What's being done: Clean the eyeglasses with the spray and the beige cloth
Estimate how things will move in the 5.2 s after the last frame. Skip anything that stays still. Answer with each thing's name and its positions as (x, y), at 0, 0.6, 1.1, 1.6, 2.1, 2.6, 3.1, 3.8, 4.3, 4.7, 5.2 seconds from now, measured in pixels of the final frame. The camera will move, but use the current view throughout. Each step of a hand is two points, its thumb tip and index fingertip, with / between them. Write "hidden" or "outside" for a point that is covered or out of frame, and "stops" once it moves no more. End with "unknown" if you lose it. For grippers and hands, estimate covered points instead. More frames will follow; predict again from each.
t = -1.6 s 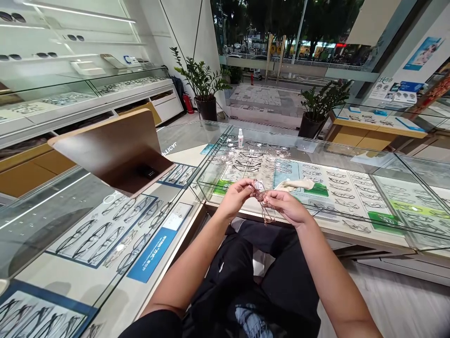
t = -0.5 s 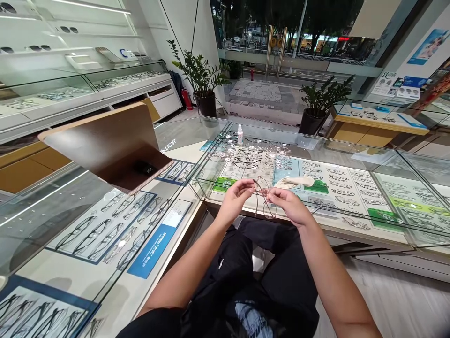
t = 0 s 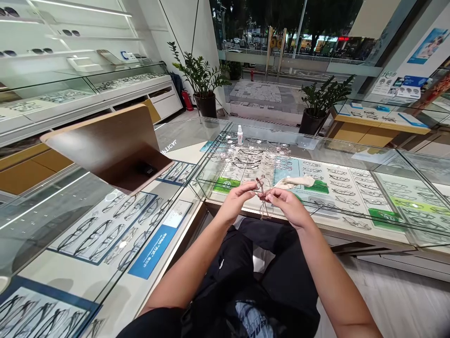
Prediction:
rose-gold thin-framed eyeglasses: (262, 192) (267, 174) (269, 158) hidden hidden hidden hidden hidden hidden hidden hidden
black thin-framed eyeglasses: hidden hidden hidden hidden (263, 142) (263, 140) (277, 128) (280, 142) (278, 141) (283, 144) (270, 137)
left hand: (256, 193)/(259, 187) (270, 183)/(269, 186) (270, 152)/(268, 156) (254, 136)/(255, 137) (252, 142)/(253, 143) (256, 139)/(255, 137) (276, 129)/(272, 133) (280, 143)/(276, 146) (277, 141)/(274, 145) (282, 144)/(278, 148) (272, 133)/(269, 137)
right hand: (266, 194)/(265, 200) (269, 182)/(266, 183) (273, 157)/(270, 156) (296, 138)/(295, 153) (294, 139)/(294, 154) (298, 137)/(296, 153) (289, 140)/(293, 150) (283, 144)/(283, 148) (296, 139)/(298, 136) (283, 144)/(284, 148) (293, 142)/(297, 145)

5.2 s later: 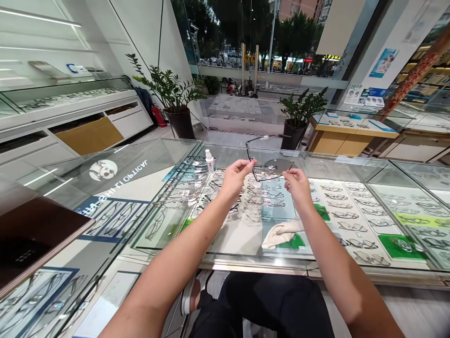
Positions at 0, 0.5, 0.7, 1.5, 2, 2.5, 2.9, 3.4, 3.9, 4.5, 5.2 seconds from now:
black thin-framed eyeglasses: (253, 165) (269, 172) (272, 170) (280, 169) (277, 170) (269, 178) (270, 178) (278, 170) (282, 168) (295, 165) (298, 164)
small white spray bottle: (210, 161) (210, 161) (210, 161) (203, 148) (251, 164) (250, 174) (255, 175) (260, 180) (247, 165) (228, 137) (231, 149)
left hand: (256, 163)/(252, 166) (271, 177)/(269, 179) (269, 174)/(270, 175) (220, 155)/(216, 146) (257, 164)/(256, 157) (252, 160)/(256, 179) (262, 167)/(257, 181) (268, 174)/(261, 188) (254, 164)/(254, 170) (234, 140)/(227, 140) (244, 145)/(235, 134)
right hand: (286, 170)/(291, 172) (268, 181)/(266, 176) (272, 179)/(270, 176) (278, 174)/(276, 175) (277, 173)/(274, 176) (270, 180)/(268, 184) (269, 182)/(267, 185) (280, 172)/(278, 174) (285, 170)/(283, 171) (293, 166)/(290, 167) (297, 163)/(294, 165)

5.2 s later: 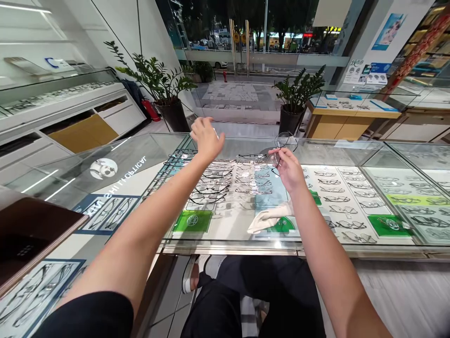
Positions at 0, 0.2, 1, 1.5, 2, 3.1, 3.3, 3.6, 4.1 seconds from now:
black thin-framed eyeglasses: (280, 152) (285, 150) (287, 150) (262, 162) (254, 170) (252, 173) (251, 172) (249, 175) (249, 175)
beige cleaning cloth: (269, 218) (269, 218) (250, 172) (241, 171) (243, 172) (243, 175) stops
left hand: (228, 136)/(218, 125) (266, 179)/(263, 179) (252, 161)/(252, 160) (239, 153)/(243, 155) (244, 157)/(246, 160) (243, 157)/(249, 169) (250, 167)/(251, 166) (245, 158)/(247, 169) (247, 160)/(248, 167)
right hand: (278, 151)/(277, 153) (285, 148)/(284, 150) (290, 147)/(289, 150) (266, 164)/(265, 167) (256, 171)/(257, 175) (249, 175)/(247, 179) (251, 172)/(250, 175) (246, 175)/(246, 178) (246, 177)/(246, 180)

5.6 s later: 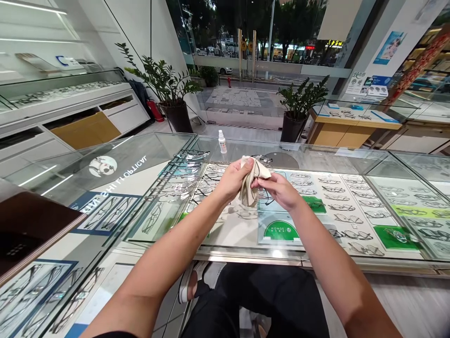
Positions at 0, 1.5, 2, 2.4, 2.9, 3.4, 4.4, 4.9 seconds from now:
black thin-framed eyeglasses: (261, 179) (262, 179) (283, 162) (273, 165) (267, 165) stops
beige cleaning cloth: (250, 179) (251, 179) (257, 181) (260, 187) (259, 188) stops
left hand: (256, 159)/(258, 172) (259, 163)/(259, 170) (256, 159)/(261, 170) (267, 170)/(270, 176) (269, 170)/(271, 174) (273, 182)/(270, 169) (269, 174)/(270, 179) (270, 175)/(270, 179)
right hand: (257, 181)/(255, 184) (258, 180)/(256, 183) (285, 161)/(283, 165) (274, 166)/(272, 168) (268, 168)/(265, 168) (268, 169)/(267, 171) stops

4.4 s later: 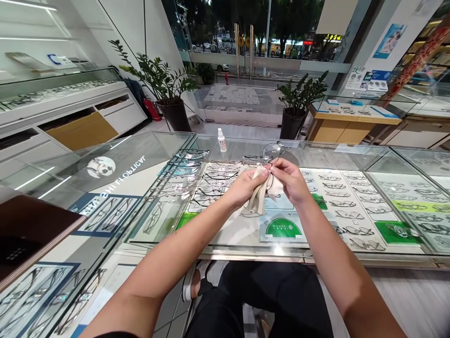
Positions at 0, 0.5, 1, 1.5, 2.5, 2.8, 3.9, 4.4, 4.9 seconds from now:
black thin-framed eyeglasses: (270, 166) (269, 166) (269, 164) (272, 163) (277, 165) (270, 191) (261, 167) (264, 169) (267, 168)
beige cleaning cloth: (260, 189) (260, 189) (263, 187) (264, 189) (249, 201) (246, 212) (248, 194) (254, 195) (254, 194)
left hand: (270, 172)/(271, 177) (272, 174)/(271, 177) (275, 180)/(270, 180) (275, 179)/(273, 179) (265, 171)/(263, 184) (264, 190)/(262, 199) (265, 179)/(267, 180) (271, 176)/(267, 182) (271, 171)/(267, 180)
right hand: (270, 169)/(272, 170) (269, 169)/(270, 170) (271, 168)/(271, 170) (273, 166)/(274, 169) (287, 181)/(281, 185) (282, 197)/(281, 202) (265, 167)/(266, 170) (266, 170)/(271, 172) (267, 167)/(270, 170)

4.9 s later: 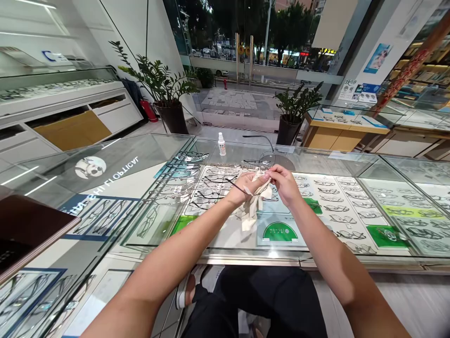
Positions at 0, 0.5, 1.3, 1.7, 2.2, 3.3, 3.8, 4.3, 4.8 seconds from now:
black thin-framed eyeglasses: (267, 172) (268, 170) (263, 180) (260, 184) (263, 187) (290, 172) (303, 162) (292, 158) (286, 159)
beige cleaning cloth: (255, 197) (250, 186) (252, 186) (252, 189) (250, 191) (259, 202) (268, 216) stops
left hand: (272, 175)/(267, 184) (256, 163)/(257, 169) (261, 172)/(263, 172) (263, 178)/(261, 177) (261, 179)/(262, 172) (274, 192)/(274, 191) (274, 186)/(273, 183) (273, 185)/(274, 173) (268, 180)/(271, 175)
right hand: (267, 171)/(270, 174) (273, 167)/(274, 171) (261, 180)/(266, 182) (258, 184)/(263, 186) (263, 181)/(267, 184) (293, 163)/(295, 170) (308, 152)/(306, 157) (294, 159)/(294, 160) (286, 157)/(285, 157)

